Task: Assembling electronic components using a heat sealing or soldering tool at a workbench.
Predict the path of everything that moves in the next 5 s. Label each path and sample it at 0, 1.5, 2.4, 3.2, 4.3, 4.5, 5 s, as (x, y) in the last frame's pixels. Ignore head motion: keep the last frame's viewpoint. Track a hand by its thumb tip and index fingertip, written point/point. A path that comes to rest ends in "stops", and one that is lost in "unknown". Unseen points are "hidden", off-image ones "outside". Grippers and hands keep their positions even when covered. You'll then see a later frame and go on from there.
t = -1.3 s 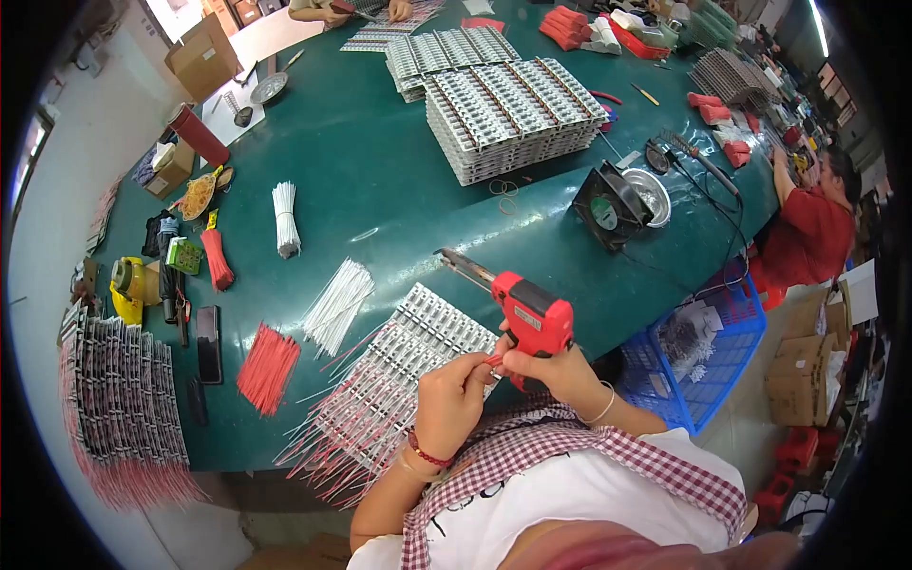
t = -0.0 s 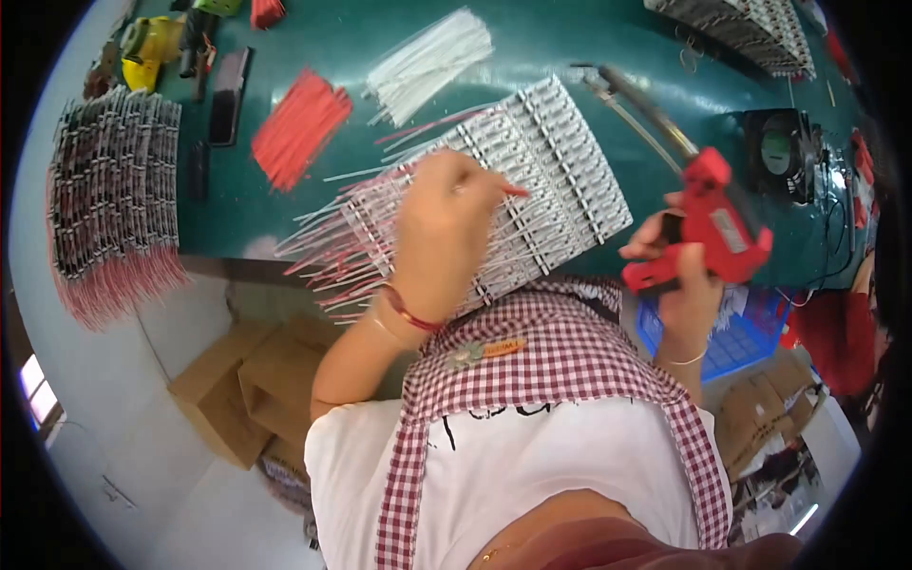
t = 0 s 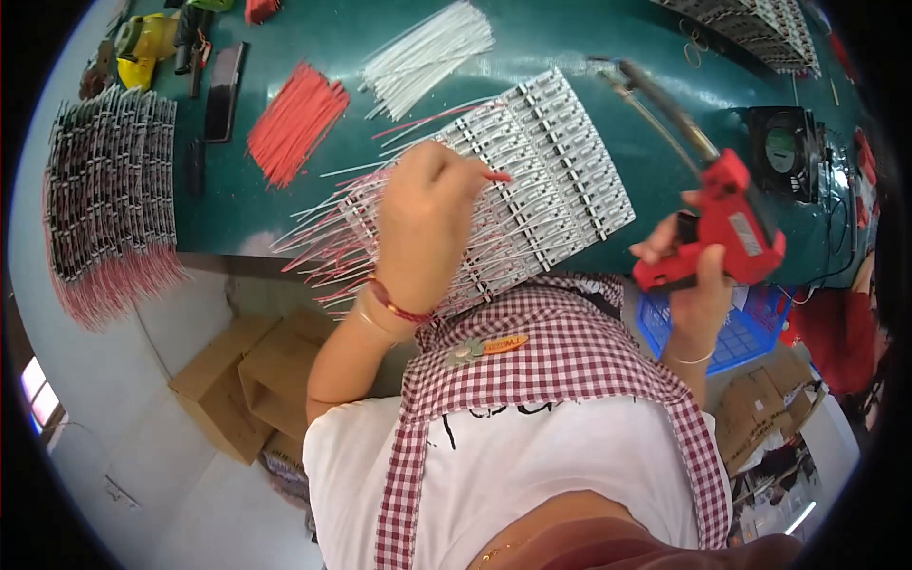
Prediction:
red soldering gun: (727, 208) (637, 220) (630, 216) (656, 220) (646, 228) (652, 227) (661, 228)
small bunch of red wires: (492, 175) (462, 157) (460, 158) (461, 153) (451, 135) (451, 133) (488, 106)
left hand: (471, 178)/(481, 175) (497, 148)/(511, 128) (506, 146)/(513, 127) (500, 141)/(510, 122) (495, 139)/(508, 125) (496, 136)/(506, 125) (476, 115)/(488, 103)
right hand: (714, 240)/(682, 192) (603, 268)/(614, 239) (603, 260)/(615, 233) (628, 263)/(627, 231) (616, 268)/(621, 242) (623, 266)/(626, 242) (627, 269)/(630, 242)

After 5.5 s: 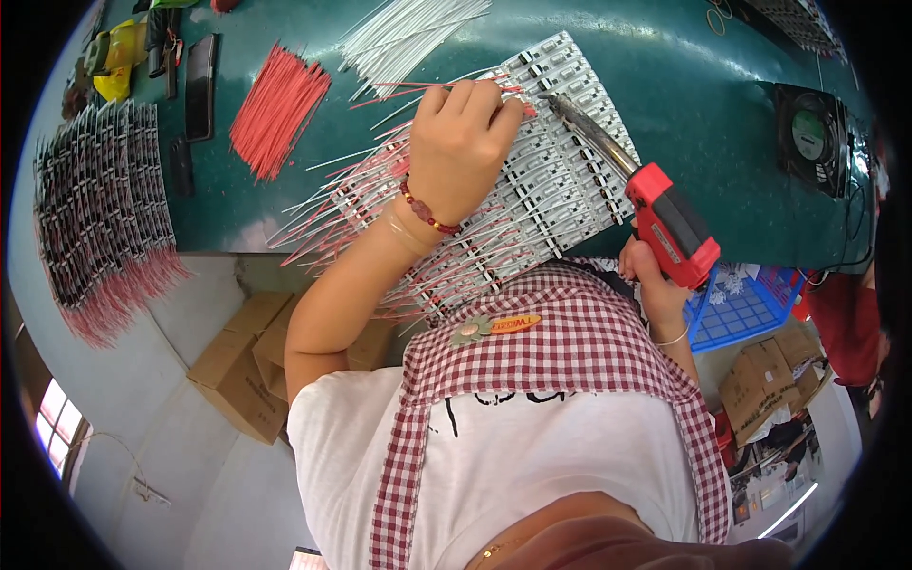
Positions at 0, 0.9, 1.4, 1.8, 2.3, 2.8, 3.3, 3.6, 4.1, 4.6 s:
red soldering gun: (653, 199) (648, 206) (669, 209) (660, 218) (651, 221) (663, 226) (645, 222) (661, 226) (664, 235) (653, 234)
small bunch of red wires: (463, 140) (465, 144) (470, 141) (476, 152) (476, 153) (477, 152) (477, 153) (475, 153) (488, 164) (487, 163)
left hand: (506, 120)/(520, 106) (507, 121)/(518, 110) (509, 123)/(518, 108) (518, 137)/(530, 121) (518, 134)/(530, 121) (515, 134)/(526, 120) (514, 136)/(526, 120) (513, 135)/(525, 120) (525, 153)/(541, 132) (519, 149)/(537, 130)
right hand: (629, 242)/(632, 215) (615, 252)/(624, 232) (634, 253)/(644, 217) (629, 258)/(637, 227) (615, 265)/(623, 245) (623, 266)/(630, 249) (614, 264)/(622, 244) (621, 267)/(631, 249) (629, 276)/(638, 239) (619, 277)/(625, 257)

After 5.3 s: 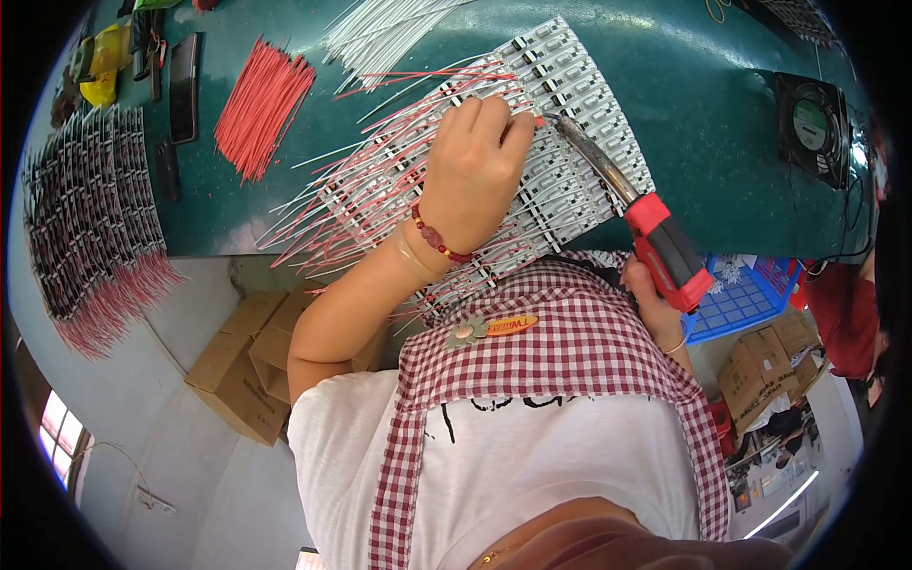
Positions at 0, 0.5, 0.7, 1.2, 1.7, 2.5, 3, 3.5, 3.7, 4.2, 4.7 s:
red soldering gun: (651, 225) (663, 229) (662, 230) (678, 228) (666, 231) (669, 229) (674, 241) (654, 239) (662, 244) stops
small bunch of red wires: (479, 154) (480, 152) (475, 151) (404, 167) (488, 165) (487, 165) (489, 173) (481, 175) (482, 174) (485, 169) (492, 178)
left hand: (512, 142)/(530, 120) (516, 139)/(520, 126) (507, 139)/(522, 120) (431, 151)/(438, 135) (521, 148)/(531, 134) (520, 148)/(536, 135) (525, 160)/(539, 142) (523, 156)/(536, 143) (524, 153)/(539, 141) (524, 146)/(530, 142) (531, 168)/(536, 154)
right hand: (618, 269)/(626, 248) (625, 270)/(632, 251) (624, 271)/(631, 252) (645, 267)/(649, 225) (632, 272)/(631, 263) (632, 269)/(637, 250) (639, 281)/(650, 241) (621, 279)/(626, 259) stops

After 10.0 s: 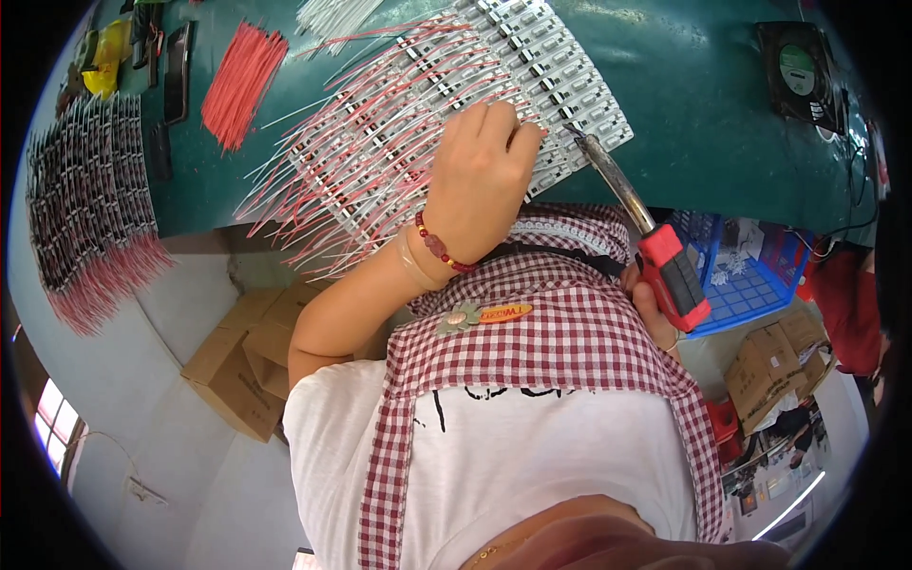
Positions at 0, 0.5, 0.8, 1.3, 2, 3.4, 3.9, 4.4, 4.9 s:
red soldering gun: (663, 252) (660, 255) (649, 251) (658, 260) (651, 262) (698, 246) (669, 253) (656, 255) (674, 253)
left hand: (529, 142)/(532, 138) (534, 149)/(541, 146) (534, 148)/(541, 144) (533, 151)/(535, 146) (533, 138)/(529, 138) (378, 23)/(367, 22) (534, 133)/(531, 130) stops
right hand: (619, 285)/(626, 272) (623, 286)/(627, 275) (615, 286)/(621, 270) (617, 289)/(625, 275) (611, 289)/(619, 276) (664, 280)/(668, 233) (640, 292)/(636, 243) (613, 278)/(622, 268) (640, 292)/(635, 257)

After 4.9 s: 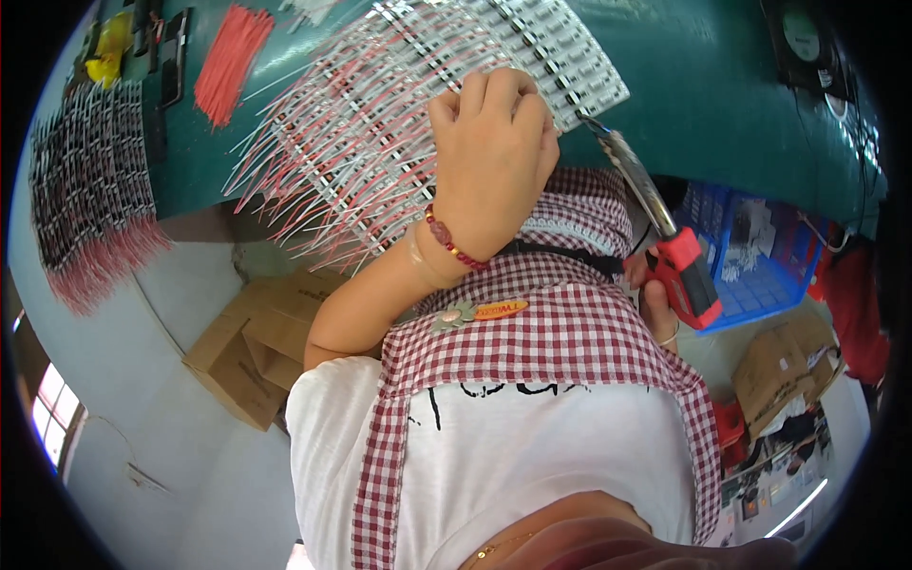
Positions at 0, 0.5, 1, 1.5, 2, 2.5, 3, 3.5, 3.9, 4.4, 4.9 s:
red soldering gun: (680, 255) (729, 238) (750, 232) (772, 211) (820, 175) (835, 166) (833, 167) (842, 302) (860, 239) (784, 140) (786, 149)
white circuit panel with wires: (435, 103) (435, 103) (435, 103) (435, 103) (462, 54) (43, 236) (100, 192) stops
bare white circuit panel: hidden hidden hidden hidden hidden hidden hidden hidden outside (579, 102) (590, 86)
left hand: (541, 130)/(540, 120) (434, 6)/outside (334, 15)/(325, 13) (332, 27)/(308, 15) (386, 182)/(394, 103) (41, 250)/(26, 240) unknown
right hand: (644, 293)/(640, 258) (700, 275)/(693, 223) (721, 267)/(712, 215) (746, 240)/(736, 193) (804, 193)/(785, 149) (825, 180)/(802, 137) (821, 190)/(799, 143) (829, 309)/(827, 268) (847, 259)/(835, 210) (782, 157)/(753, 126) (783, 167)/(756, 140)

